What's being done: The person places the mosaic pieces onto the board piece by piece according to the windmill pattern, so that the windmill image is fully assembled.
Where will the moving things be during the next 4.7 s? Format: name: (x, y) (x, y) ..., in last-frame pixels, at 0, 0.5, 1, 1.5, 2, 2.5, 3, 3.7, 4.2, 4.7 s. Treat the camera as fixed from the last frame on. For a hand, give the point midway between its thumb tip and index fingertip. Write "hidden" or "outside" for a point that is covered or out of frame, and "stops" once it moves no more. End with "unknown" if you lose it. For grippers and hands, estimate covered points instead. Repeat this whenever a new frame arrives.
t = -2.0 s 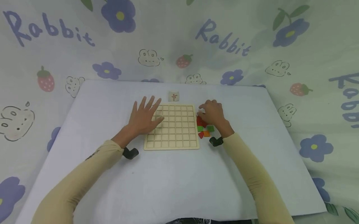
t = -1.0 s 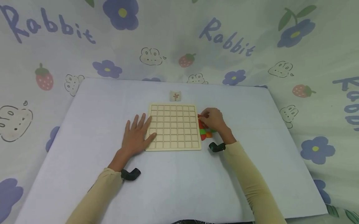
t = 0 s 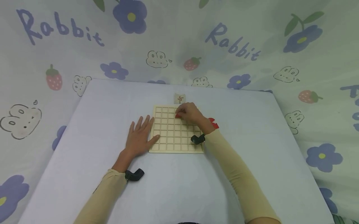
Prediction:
red quarter-circle mosaic piece: (211, 119) (211, 119) (211, 120) (211, 120) (209, 120) (205, 119) (194, 118) (179, 120) stops
right hand: (174, 113) (175, 115) (192, 116) (210, 120) (208, 121) (203, 119) (191, 117) (174, 119) stops

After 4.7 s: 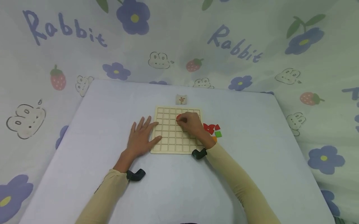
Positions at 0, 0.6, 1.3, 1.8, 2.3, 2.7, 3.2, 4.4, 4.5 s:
red quarter-circle mosaic piece: (206, 126) (206, 126) (206, 126) (206, 129) (203, 124) (192, 119) (187, 122) stops
right hand: (174, 122) (191, 122) (203, 127) (202, 130) (199, 125) (190, 120) (184, 121) (186, 121) (190, 121)

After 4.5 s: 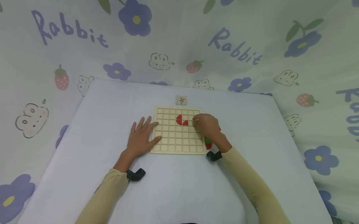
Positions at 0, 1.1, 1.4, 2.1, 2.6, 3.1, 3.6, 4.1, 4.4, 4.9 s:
red quarter-circle mosaic piece: (218, 129) (218, 129) (216, 129) (207, 125) (196, 123) (191, 126) (191, 126) (191, 122) stops
right hand: (190, 122) (212, 131) (210, 130) (205, 126) (193, 123) (189, 125) (188, 126) (186, 123) (187, 124) (182, 124)

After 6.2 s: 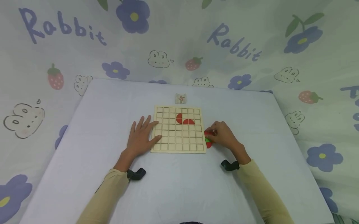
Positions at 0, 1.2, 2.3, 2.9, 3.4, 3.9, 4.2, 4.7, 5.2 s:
red quarter-circle mosaic piece: (208, 133) (191, 124) (185, 127) stops
red quarter-circle mosaic piece: (218, 132) (218, 132) (218, 132) (218, 132) (218, 132) (217, 131) (217, 131) (212, 129) (200, 132)
right hand: (203, 135) (189, 124) (181, 126) (183, 128) (200, 128) (211, 132) (212, 133) (207, 129) (195, 132)

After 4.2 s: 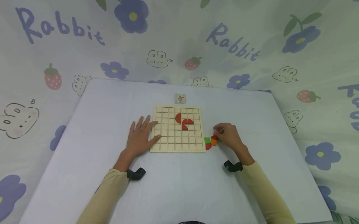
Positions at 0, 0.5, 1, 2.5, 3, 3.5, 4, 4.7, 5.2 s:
red quarter-circle mosaic piece: (216, 131) (211, 129) (199, 132) (184, 133) stops
red quarter-circle mosaic piece: (214, 138) (214, 138) (214, 138) (214, 138) (213, 137) (213, 137) (210, 139) (208, 142) (207, 140)
right hand: (212, 132) (206, 128) (194, 132) (181, 135) (193, 136) (207, 137) (206, 141) (207, 143) (204, 143)

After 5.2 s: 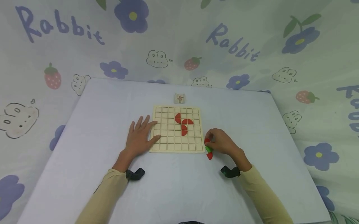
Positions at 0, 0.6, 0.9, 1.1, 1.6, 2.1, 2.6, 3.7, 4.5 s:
red quarter-circle mosaic piece: (207, 141) (197, 128) (187, 125) (180, 124) (177, 126) stops
right hand: (203, 143) (193, 129) (183, 124) (178, 123) (173, 126) (182, 124) (189, 131) (177, 130) (174, 127)

